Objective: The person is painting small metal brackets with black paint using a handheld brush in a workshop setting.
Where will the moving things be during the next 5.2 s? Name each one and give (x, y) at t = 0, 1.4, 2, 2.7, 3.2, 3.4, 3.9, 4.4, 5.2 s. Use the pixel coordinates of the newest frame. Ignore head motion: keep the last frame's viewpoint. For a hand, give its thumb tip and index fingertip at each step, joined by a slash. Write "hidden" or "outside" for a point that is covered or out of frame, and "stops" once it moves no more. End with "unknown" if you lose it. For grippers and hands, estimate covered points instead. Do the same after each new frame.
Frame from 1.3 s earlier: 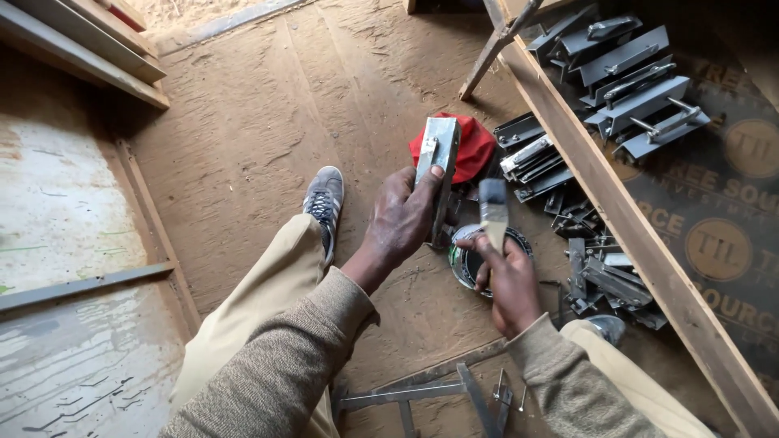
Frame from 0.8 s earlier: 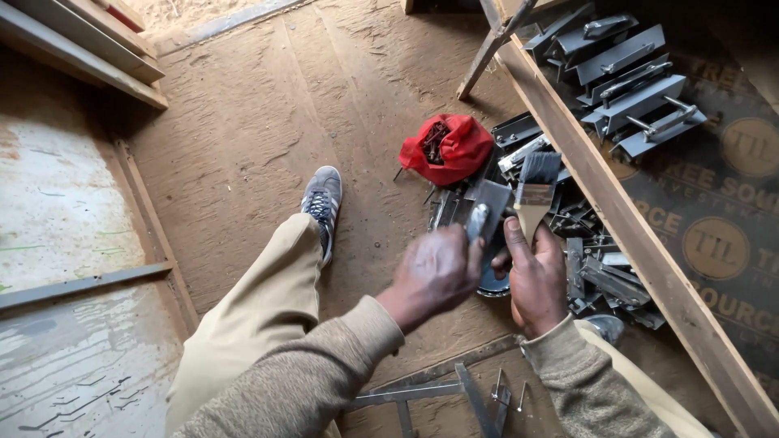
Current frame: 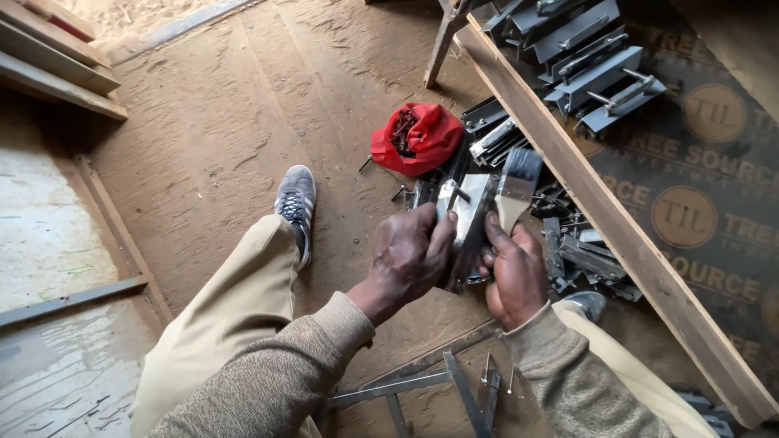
metal angle bracket with bolt: (466, 225) (492, 228) (466, 197) (435, 228) (428, 252) (426, 253) (420, 252) stops
paintbrush with cream and green handle: (514, 201) (535, 206) (570, 188) (549, 231) (573, 232) (567, 232) (561, 241) (536, 251) (476, 254)
left hand: (447, 212)/(434, 239) (467, 255)/(458, 235) (447, 207)/(449, 222) (434, 237)/(418, 247) (417, 253)/(418, 269) (414, 255)/(417, 271) (405, 254)/(411, 270) (389, 254)/(393, 275) (397, 257)/(404, 271)
right hand: (489, 210)/(488, 225) (511, 207)/(517, 220) (546, 205)/(539, 204) (560, 248)/(558, 240) (594, 246)/(591, 241) (590, 245)/(587, 241) (578, 243)/(576, 239) (553, 248)/(550, 247) (477, 255)/(479, 250)

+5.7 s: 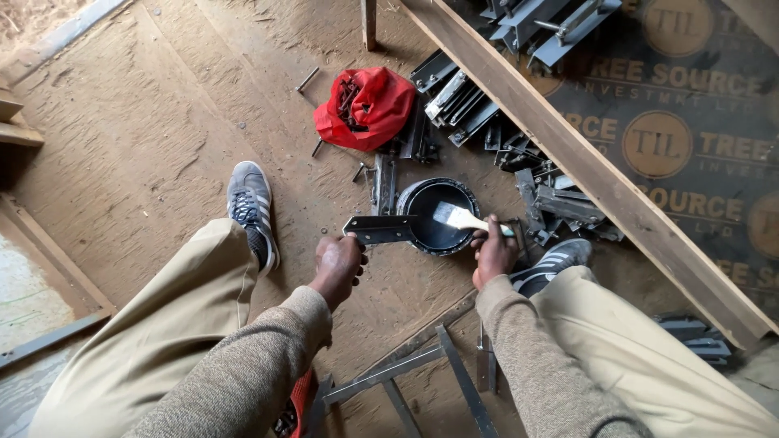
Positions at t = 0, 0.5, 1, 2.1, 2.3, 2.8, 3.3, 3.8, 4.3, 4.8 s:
metal angle bracket with bolt: (379, 229) (377, 234) (377, 234) (378, 238) (380, 237) (378, 234) (379, 229) (378, 224) (372, 218) (368, 213)
paintbrush with cream and green handle: (465, 220) (465, 239) (458, 244) (426, 238) (452, 243) (454, 241) (453, 242) (451, 238) (384, 222) (399, 219)
left hand: (350, 237)/(362, 253) (350, 242)/(351, 248) (344, 245)/(350, 254) (346, 243)/(348, 247) (346, 243)/(347, 247) (344, 248)/(347, 254) (346, 238)/(344, 247) (339, 239)/(342, 246) (337, 227)/(347, 238) (340, 222)/(350, 231)
right hand: (492, 219)/(486, 225) (472, 238)/(471, 240) (489, 242)/(478, 246) (450, 233)/(445, 235) (474, 236)/(469, 240) (475, 236)/(469, 240) (473, 239)/(467, 243) (472, 235)/(467, 238) (404, 226)/(400, 221) (414, 230)/(415, 221)

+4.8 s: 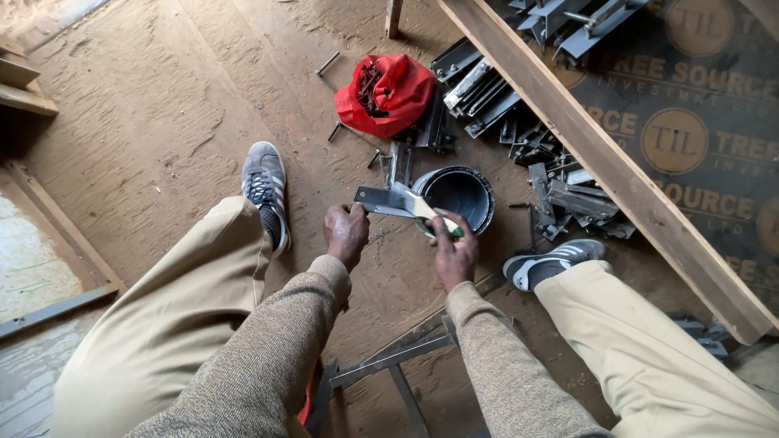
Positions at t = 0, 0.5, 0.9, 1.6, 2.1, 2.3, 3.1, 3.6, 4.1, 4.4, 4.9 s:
paintbrush with cream and green handle: (421, 208) (435, 214) (373, 198) (427, 199) (407, 188) (392, 187) (441, 216) (394, 200) (455, 211) (382, 197) (431, 216)
right hand: (436, 219)/(437, 211) (436, 223)/(436, 219) (381, 205)/(379, 205) (445, 205)/(442, 203) (411, 188)/(413, 188) (400, 190)/(404, 188) (436, 214)/(439, 213) (399, 203)/(397, 201) (451, 219)/(449, 216) (394, 207)/(391, 205) (430, 217)/(430, 216)

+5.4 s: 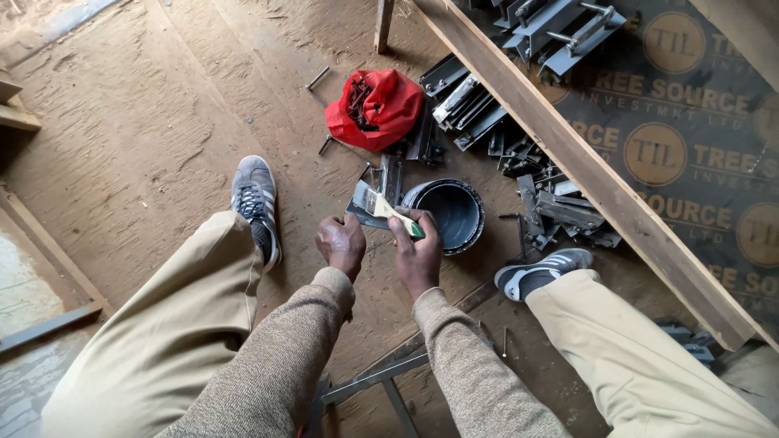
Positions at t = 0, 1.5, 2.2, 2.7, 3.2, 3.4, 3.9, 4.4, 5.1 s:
metal angle bracket with bolt: (381, 217) (383, 215) (395, 217) (425, 222) (425, 233) (426, 232) (410, 240) (413, 249) (405, 236)
paintbrush with cream and green handle: (383, 208) (372, 210) (442, 212) (553, 230) (561, 235) (560, 235) (552, 234) (550, 236) (537, 234)
left hand: (350, 221)/(355, 235) (350, 220)/(357, 234) (359, 214)/(366, 228) (417, 226)/(411, 227) (417, 225)/(417, 224) (418, 223)/(416, 223) (391, 239)/(387, 238) (401, 252)/(406, 255) (393, 246)/(393, 256)
right hand: (392, 218)/(398, 215) (380, 220)/(388, 223) (449, 224)/(452, 221) (576, 243)/(576, 238) (584, 247)/(583, 240) (580, 246)/(579, 241) (575, 245)/(571, 242) (572, 243)/(568, 238) (558, 238)/(557, 236)

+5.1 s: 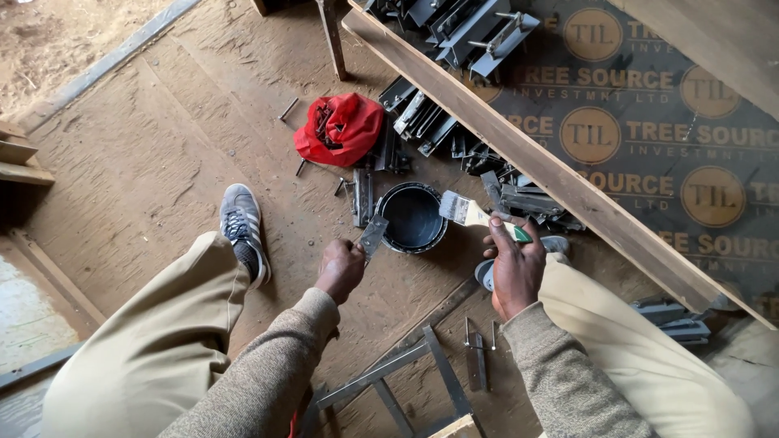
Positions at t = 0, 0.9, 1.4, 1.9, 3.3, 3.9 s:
metal angle bracket with bolt: (372, 236) (369, 229) (365, 227) (363, 227) (352, 230) (353, 231)
paintbrush with cream and green handle: (477, 215) (438, 216) (423, 218) (435, 220) (386, 224) (388, 225)
left hand: (361, 246)/(365, 256) (352, 240)/(353, 251) (345, 238)/(345, 250) (343, 240)/(345, 248) (328, 238)/(330, 244) (327, 236)/(330, 242)
right hand: (494, 216)/(497, 216) (446, 216)/(445, 212) (421, 219)/(423, 215) (435, 226)/(436, 223) (396, 224)/(394, 226) (412, 217)/(406, 218)

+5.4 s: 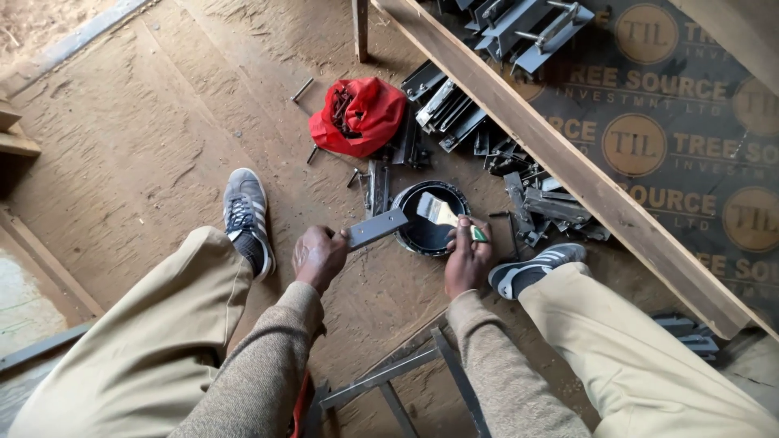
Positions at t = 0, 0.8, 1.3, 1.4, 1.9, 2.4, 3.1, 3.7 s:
paintbrush with cream and green handle: (448, 217) (390, 256) (384, 255) (386, 253) (382, 256) (365, 266) (399, 238) (403, 237)
left hand: (343, 234)/(343, 246) (336, 242)/(337, 251) (334, 245)/(329, 252) (335, 245)/(329, 252) (335, 243)/(329, 251) (335, 244)/(328, 250) stops
right hand: (461, 223)/(457, 221) (416, 250)/(407, 252) (399, 257)/(395, 256) (408, 251)/(400, 252) (404, 254)/(400, 256) (370, 272)/(369, 272) (414, 241)/(409, 244) (403, 243)/(401, 242)

